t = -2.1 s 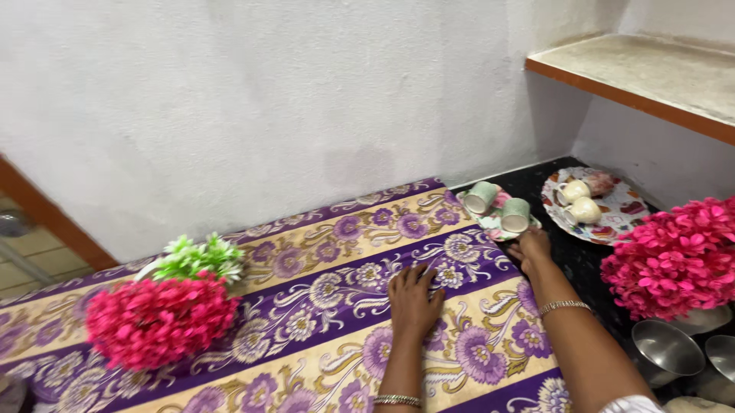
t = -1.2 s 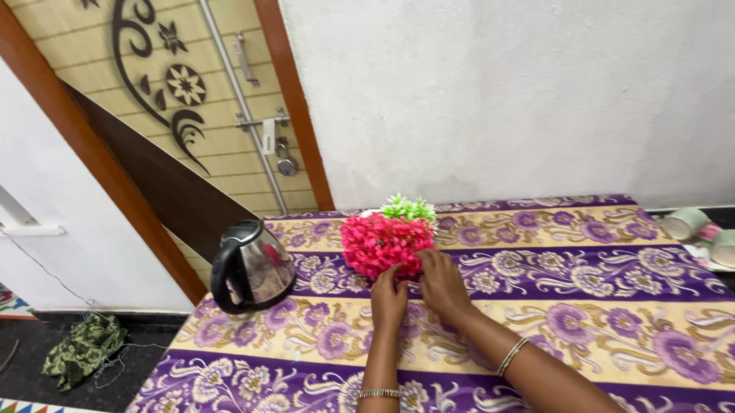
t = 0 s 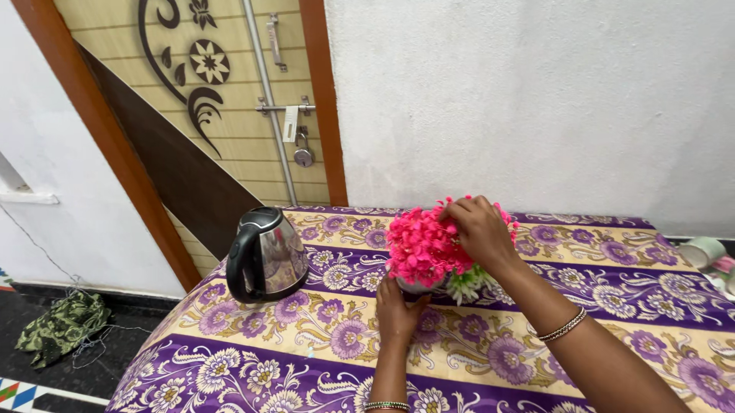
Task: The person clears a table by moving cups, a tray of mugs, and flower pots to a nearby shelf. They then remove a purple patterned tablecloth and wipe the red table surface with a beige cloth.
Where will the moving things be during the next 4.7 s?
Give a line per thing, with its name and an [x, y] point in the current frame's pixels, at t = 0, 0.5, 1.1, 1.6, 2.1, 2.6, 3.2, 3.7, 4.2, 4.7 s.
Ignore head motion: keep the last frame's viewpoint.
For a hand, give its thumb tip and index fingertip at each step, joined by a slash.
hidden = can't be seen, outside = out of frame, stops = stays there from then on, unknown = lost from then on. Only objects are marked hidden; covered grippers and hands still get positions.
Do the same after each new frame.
white pot of pink and green artificial flowers: [442, 250] [457, 256] [572, 252] outside outside outside outside stops
steel electric kettle with black handle: [266, 256] [266, 256] [266, 256] [266, 256] [266, 256] [266, 256] [266, 256] [266, 256] [277, 256] [277, 269]
left hand: [429, 296]/[394, 274] [454, 309]/[426, 281] [567, 298]/[553, 296] outside/[723, 330] outside/[728, 345] outside/[732, 350] [637, 370]/[625, 326] [398, 336]/[381, 306] [261, 292]/[216, 284] [286, 317]/[272, 301]
right hand: [455, 220]/[446, 221] [551, 248]/[559, 231] [590, 315]/[606, 297] outside outside outside [642, 354]/[642, 327] [408, 343]/[403, 320] [300, 345]/[296, 317] [286, 286]/[301, 271]

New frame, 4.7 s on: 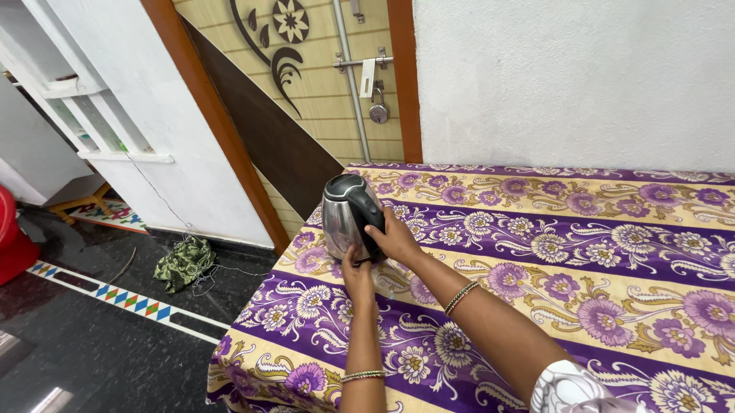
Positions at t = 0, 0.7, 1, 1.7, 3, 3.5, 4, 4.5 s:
steel electric kettle with black handle: [353, 218] [422, 229] [587, 253] outside hidden hidden hidden hidden
purple and cream floral tablecloth: [500, 287] [500, 287] [500, 287] [500, 287] [500, 287] [500, 287] [575, 329] [513, 321]
left hand: [366, 259]/[352, 244] [388, 254]/[393, 251] [543, 271]/[549, 271] outside unknown
right hand: [368, 229]/[380, 218] [455, 276]/[453, 250] [655, 340]/[656, 295] outside unknown

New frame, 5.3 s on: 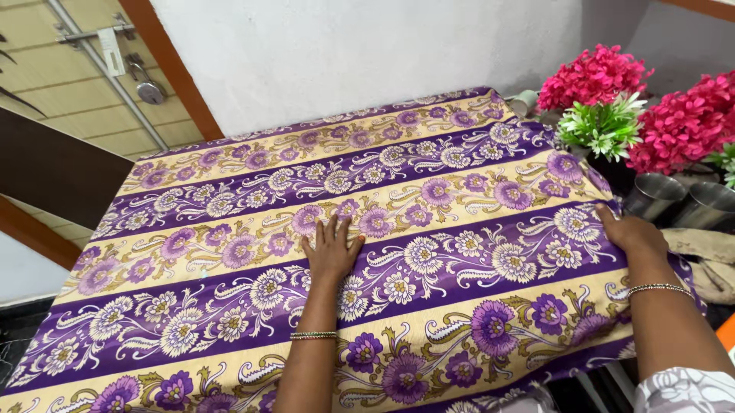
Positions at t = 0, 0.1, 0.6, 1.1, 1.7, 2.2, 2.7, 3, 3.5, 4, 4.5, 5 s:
purple and cream floral tablecloth: [350, 241] [346, 237] [345, 233] [277, 253] [279, 241] [313, 221] [324, 212] [324, 207] [330, 208] [352, 232] [381, 152] [394, 182]
left hand: [363, 235]/[349, 216] [362, 236]/[348, 217] [362, 238]/[351, 223] [386, 265]/[384, 261] [220, 259]/[177, 263] [343, 226]/[336, 207] [246, 215]/[210, 219] [345, 207]/[310, 190] [334, 220]/[311, 200] [332, 221]/[339, 213] [305, 204]/[276, 198] [341, 223]/[337, 214]
right hand: [599, 207]/[626, 225] [595, 206]/[623, 222] [604, 209]/[619, 225] [359, 210]/[367, 201] [331, 222]/[337, 215] [366, 216]/[365, 220] [403, 183]/[424, 163] [364, 212]/[369, 210] [359, 274]/[361, 229] [369, 233]/[386, 178] [423, 81]/[465, 71] [421, 140]/[435, 122]

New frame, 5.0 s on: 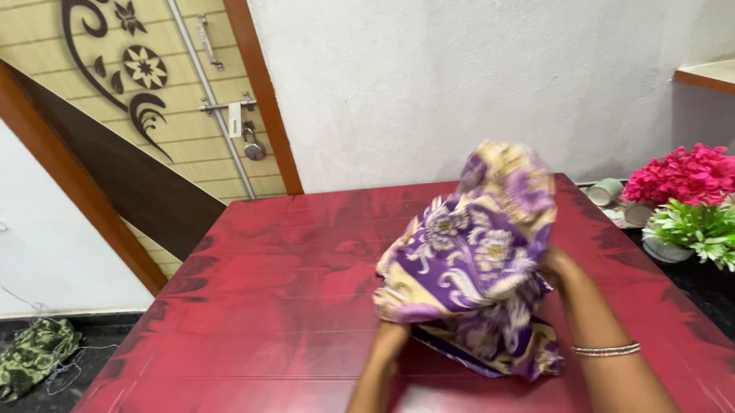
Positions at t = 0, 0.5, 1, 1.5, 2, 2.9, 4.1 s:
purple and cream floral tablecloth: [473, 270] [466, 286] [554, 328] [629, 350] [627, 360] outside hidden
beige wiping cloth: hidden outside outside outside outside outside [388, 284]
left hand: [410, 301]/[405, 290] [491, 272]/[472, 270] [611, 373]/[546, 300] [673, 349]/[611, 306] [655, 328]/[599, 300] outside [353, 300]/[353, 286]
right hand: [502, 230]/[516, 212] [487, 291]/[494, 276] outside outside [670, 358]/[678, 351] outside [434, 298]/[417, 293]

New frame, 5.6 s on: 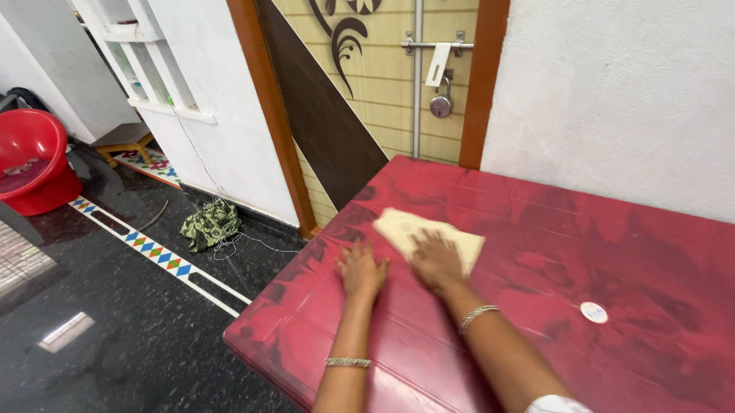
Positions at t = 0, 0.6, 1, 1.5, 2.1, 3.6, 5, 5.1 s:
beige wiping cloth: [428, 241] [437, 194] [351, 203] [500, 174] [457, 185] [467, 178] [422, 308] [461, 294]
left hand: [389, 259]/[368, 240] [383, 239]/[359, 229] [371, 231]/[343, 220] [381, 241]/[356, 227] [385, 245]/[360, 230] [375, 241]/[352, 227] [392, 316]/[367, 291] [379, 324]/[358, 296]
right hand: [412, 255]/[412, 234] [411, 205]/[416, 188] [329, 208]/[325, 193] [481, 172]/[481, 161] [437, 182]/[445, 170] [452, 177]/[458, 167] [407, 320]/[403, 295] [442, 301]/[441, 277]

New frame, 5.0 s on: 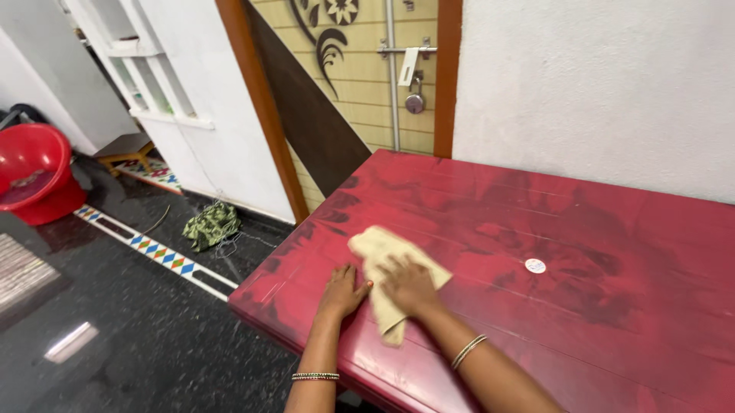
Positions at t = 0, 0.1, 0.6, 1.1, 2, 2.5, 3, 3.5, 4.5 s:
beige wiping cloth: [397, 275] [432, 262] [565, 236] [410, 218] [564, 277] [596, 308] [347, 299] [347, 328] outside
left hand: [371, 283]/[351, 264] [360, 289]/[342, 268] [351, 287]/[335, 268] [352, 279]/[337, 262] [356, 298]/[335, 279] [357, 302]/[336, 283] [334, 296]/[327, 276] [338, 291]/[331, 278] [545, 385]/[527, 339]
right hand: [384, 285]/[381, 265] [415, 269]/[415, 249] [533, 228]/[550, 214] [387, 220]/[392, 203] [531, 276]/[541, 254] [556, 303]/[563, 278] [333, 321]/[328, 291] [326, 350]/[326, 317] outside

